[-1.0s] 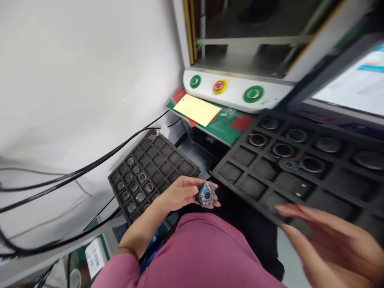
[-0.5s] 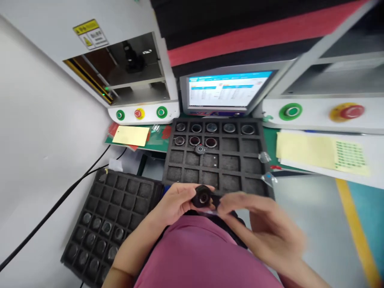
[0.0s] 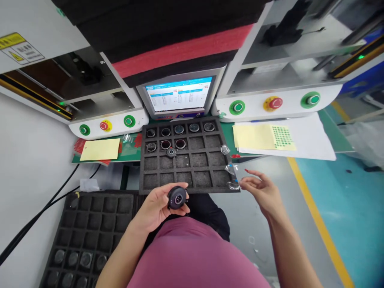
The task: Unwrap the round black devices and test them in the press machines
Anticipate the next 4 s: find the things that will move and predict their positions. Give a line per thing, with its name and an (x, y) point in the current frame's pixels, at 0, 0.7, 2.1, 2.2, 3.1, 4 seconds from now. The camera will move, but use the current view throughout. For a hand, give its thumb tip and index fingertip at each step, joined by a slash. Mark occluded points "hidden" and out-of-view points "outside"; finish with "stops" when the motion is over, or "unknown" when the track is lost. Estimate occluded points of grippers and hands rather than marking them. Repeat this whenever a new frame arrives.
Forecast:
round black smartwatch body: (176, 198) (175, 214) (166, 220) (171, 222) (174, 225) (168, 215)
clear protective film with blue tab: (234, 186) (227, 190) stops
left hand: (169, 197)/(186, 186) (185, 242)/(176, 195) (172, 261)/(163, 201) (180, 260)/(166, 201) (184, 246)/(168, 205) (158, 207)/(174, 212)
right hand: (236, 179)/(244, 171) (196, 210)/(199, 216) (180, 215)/(187, 223) (177, 224)/(184, 233) (178, 233)/(188, 241) (179, 232)/(185, 226)

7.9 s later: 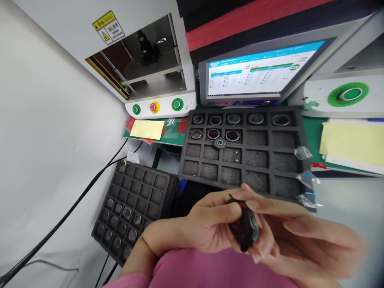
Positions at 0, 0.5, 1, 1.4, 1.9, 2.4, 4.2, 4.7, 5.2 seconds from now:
round black smartwatch body: (244, 225) (248, 213) (270, 183) (270, 181) (268, 180) (260, 180) (235, 127) stops
round black smartwatch body: (220, 143) (220, 143) (220, 141) (218, 139) (223, 139) (237, 171) (211, 123) stops
left hand: (233, 202)/(249, 228) (235, 195)/(264, 219) (221, 149)/(221, 136) (220, 147)/(220, 137) (230, 149)/(229, 132) (246, 196)/(245, 158) unknown
right hand: (256, 237)/(269, 229) (257, 225)/(291, 220) (276, 188)/(305, 179) (282, 186)/(318, 178) (278, 189)/(312, 186) (262, 187)/(283, 182) unknown

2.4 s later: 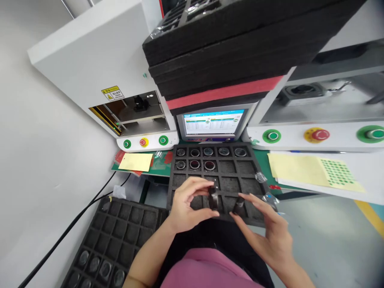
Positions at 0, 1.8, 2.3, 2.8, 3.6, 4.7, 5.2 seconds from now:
round black smartwatch body: (239, 206) (214, 159) (214, 159) (214, 159) (215, 159) hidden hidden
round black smartwatch body: (214, 197) (195, 156) (195, 156) (195, 156) (145, 120) hidden hidden
round black smartwatch body: (299, 90) hidden hidden (255, 148) (223, 177) stops

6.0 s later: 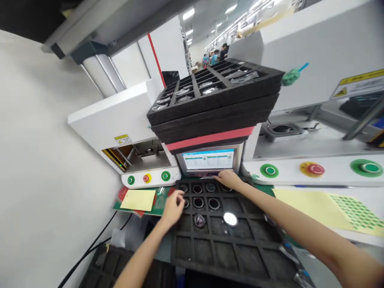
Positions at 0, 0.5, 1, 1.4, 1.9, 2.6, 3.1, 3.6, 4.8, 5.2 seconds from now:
round black smartwatch body: (200, 220) (201, 221) (207, 227) (213, 234) (232, 258) (236, 273) (236, 271) (206, 226) (232, 251) (237, 219)
clear protective film with blue tab: (290, 254) (290, 254) (290, 254) (290, 254) (290, 254) (290, 254) (290, 254) (290, 254) (238, 257) (237, 221)
left hand: (180, 200)/(184, 194) (201, 230)/(202, 219) (196, 219)/(198, 212) (216, 231)/(214, 228) (231, 263)/(237, 251) (232, 275)/(243, 261) (233, 274)/(243, 259) (211, 233)/(211, 225) (244, 257)/(241, 243) (238, 224)/(238, 218)
right hand: (215, 177)/(217, 173) (205, 181)/(208, 177) (249, 249)/(266, 274) (251, 252)/(248, 255) (245, 258)/(242, 260) (248, 268)/(246, 275) (252, 271)/(251, 272) (277, 272)/(275, 277) (246, 257)/(261, 248) (297, 249)/(318, 253)

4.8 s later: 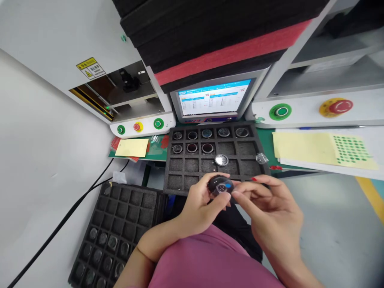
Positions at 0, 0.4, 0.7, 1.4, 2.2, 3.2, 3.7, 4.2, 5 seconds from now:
round black smartwatch body: (220, 186) (229, 159) (228, 143) (227, 147) stops
round black smartwatch body: (221, 160) hidden hidden hidden (222, 187) (227, 204) (233, 191) (210, 164) (232, 178)
clear protective film with blue tab: (280, 195) (280, 195) (280, 195) (280, 195) (280, 195) (280, 195) (280, 195) (280, 195) (233, 183)
clear protective film with blue tab: (224, 189) (228, 161) (227, 156) (226, 147) stops
left hand: (233, 192)/(230, 179) (228, 163)/(229, 158) (231, 146)/(229, 143) (224, 162)/(219, 152) (226, 190)/(227, 185) (233, 207)/(239, 201) (220, 185)/(225, 180) (220, 167)/(211, 167) (226, 178)/(236, 176)
right hand: (233, 190)/(252, 183) (288, 181)/(307, 182) (327, 196)/(333, 196) (301, 194)/(308, 191) (243, 197)/(262, 194) (250, 211)/(274, 229) (259, 214)/(284, 228) (286, 187)/(300, 182) (238, 183)/(266, 175)

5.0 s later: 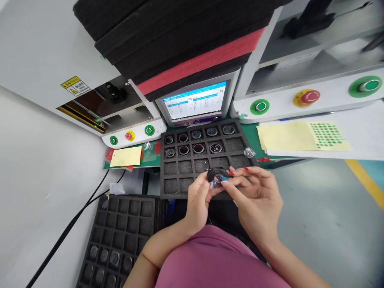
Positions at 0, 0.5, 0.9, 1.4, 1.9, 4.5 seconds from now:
round black smartwatch body: (215, 148) (215, 148) (215, 148) (217, 144) (218, 140) hidden
round black smartwatch body: (217, 178) (215, 175) (237, 145) (235, 142) (235, 142) hidden
clear protective film with blue tab: (218, 182) (218, 177) (228, 157) (235, 142) (235, 142) hidden
left hand: (211, 179)/(221, 175) (214, 177)/(215, 170) (240, 146)/(241, 146) (220, 151)/(214, 145) (229, 145)/(223, 140) (119, 237)/(122, 240)
right hand: (224, 182)/(247, 171) (245, 172)/(271, 170) (297, 184)/(324, 187) (295, 183)/(309, 185) (303, 193)/(321, 195) unknown

